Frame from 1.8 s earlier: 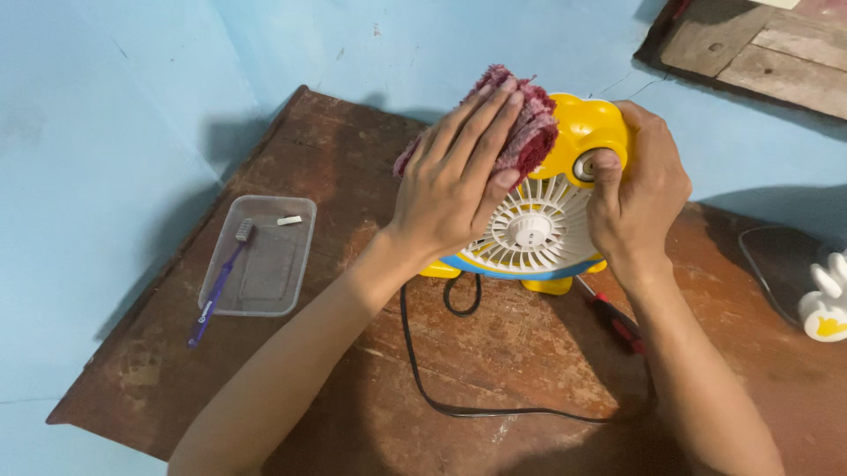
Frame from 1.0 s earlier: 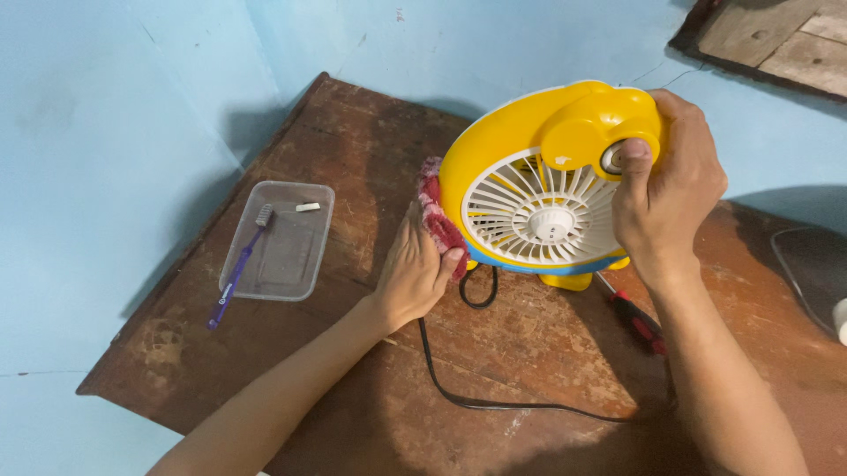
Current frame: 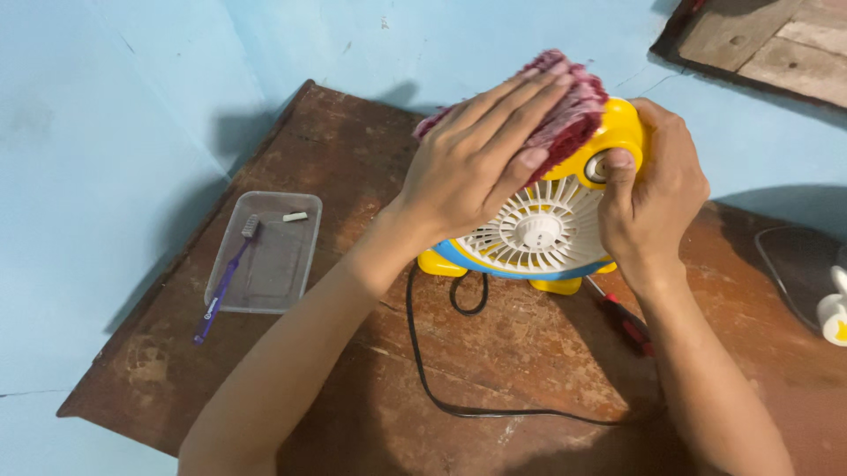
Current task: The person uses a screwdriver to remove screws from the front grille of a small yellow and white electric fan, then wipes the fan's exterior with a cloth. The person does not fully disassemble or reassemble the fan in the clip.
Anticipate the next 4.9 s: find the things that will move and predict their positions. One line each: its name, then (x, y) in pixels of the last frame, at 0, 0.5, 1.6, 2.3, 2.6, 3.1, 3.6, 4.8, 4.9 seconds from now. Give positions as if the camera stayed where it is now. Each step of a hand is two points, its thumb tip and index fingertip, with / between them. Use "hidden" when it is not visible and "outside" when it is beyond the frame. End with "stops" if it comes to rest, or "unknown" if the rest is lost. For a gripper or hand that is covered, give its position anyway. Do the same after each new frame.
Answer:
yellow and blue electric fan: (535, 198) (536, 200) (533, 200) (538, 198) (538, 198) (542, 187) (560, 178) (562, 160) (562, 165)
pink striped cloth: (536, 116) (442, 189) (488, 124) (609, 108) (623, 140) (604, 175) (616, 204) (632, 159) (641, 164)
left hand: (546, 152)/(560, 82) (457, 220)/(426, 160) (521, 170)/(509, 91) (675, 184)/(707, 115) (577, 143)/(540, 73) (534, 125)/(518, 88) (582, 152)/(524, 71) (577, 124)/(510, 51) (573, 129)/(507, 56)
right hand: (619, 141)/(630, 116) (614, 138)/(626, 116) (623, 146)/(629, 117) (727, 132)/(717, 77) (671, 134)/(755, 76) (566, 152)/(646, 63) (619, 180)/(700, 116) (636, 131)/(676, 117) (653, 133)/(686, 127)

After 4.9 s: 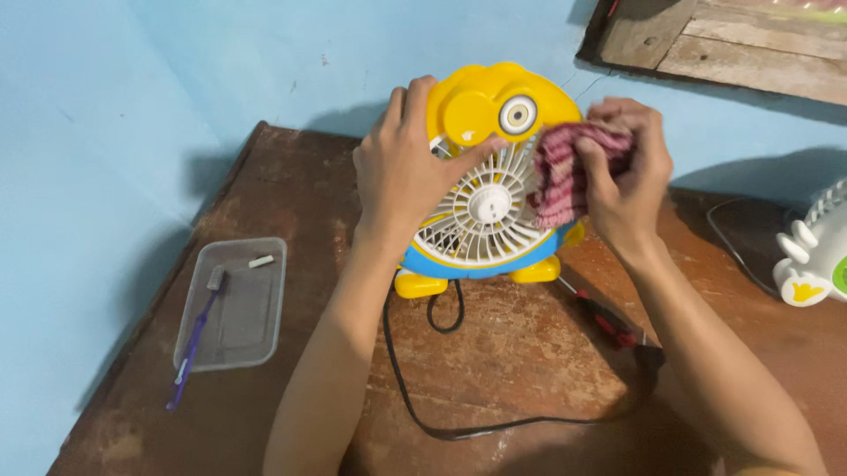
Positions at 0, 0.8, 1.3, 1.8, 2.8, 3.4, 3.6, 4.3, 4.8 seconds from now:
yellow and blue electric fan: (490, 182) (495, 233) (494, 227) (489, 222) (497, 231) (500, 236) (493, 226) (494, 230) (504, 226)
pink striped cloth: (577, 167) (600, 215) (558, 207) (607, 206) (584, 245) (587, 135) (572, 187) (618, 169) (573, 274)
left hand: (505, 143)/(433, 83) (508, 162)/(452, 130) (506, 150)/(447, 133) (489, 144)/(434, 134) (506, 164)/(446, 130) (509, 169)/(445, 128) (502, 157)/(437, 127) (502, 163)/(444, 127) (513, 160)/(450, 124)
right hand: (581, 137)/(609, 129) (588, 182)/(645, 167) (535, 252)/(573, 174) (611, 238)/(657, 218) (559, 305)/(551, 245) (573, 159)/(566, 113) (557, 244)/(541, 191) (600, 181)/(583, 157) (556, 324)/(535, 272)

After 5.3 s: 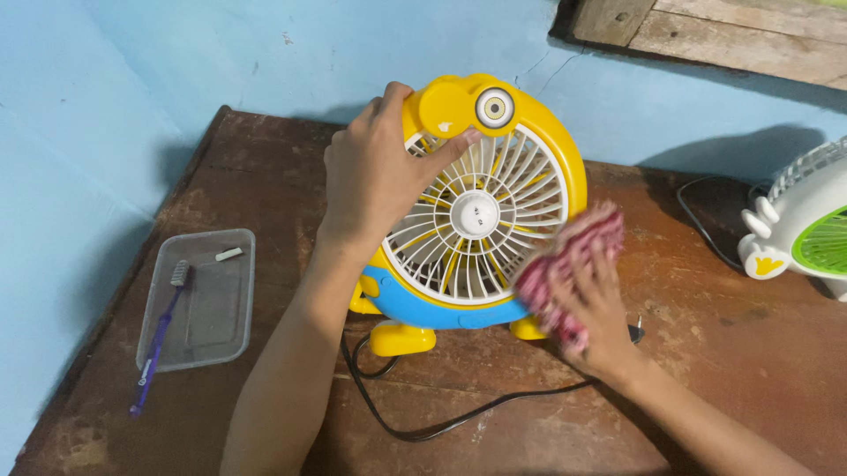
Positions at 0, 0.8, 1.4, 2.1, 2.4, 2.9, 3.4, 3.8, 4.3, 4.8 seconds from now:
yellow and blue electric fan: (474, 212) (466, 215) (474, 213) (470, 213) (471, 214) (470, 200) (471, 186) stops
pink striped cloth: (569, 270) (538, 207) (601, 164) (542, 248) (556, 290) (558, 271) (550, 150) (519, 240) (475, 254) (455, 273)
left hand: (477, 139)/(414, 105) (476, 145)/(407, 100) (478, 141)/(410, 98) (478, 143)/(411, 103) (475, 142)/(410, 106) (462, 128)/(398, 100) (458, 119)/(391, 91) (449, 113)/(379, 96) (454, 120)/(377, 90) (451, 118)/(374, 90)
right hand: (540, 318)/(545, 265) (505, 267)/(498, 198) (584, 187)/(583, 142) (515, 315)/(503, 256) (555, 362)/(528, 303) (553, 318)/(529, 268) (535, 167)/(548, 110) (508, 301)/(480, 245) (468, 291)/(432, 271) (454, 326)/(412, 288)

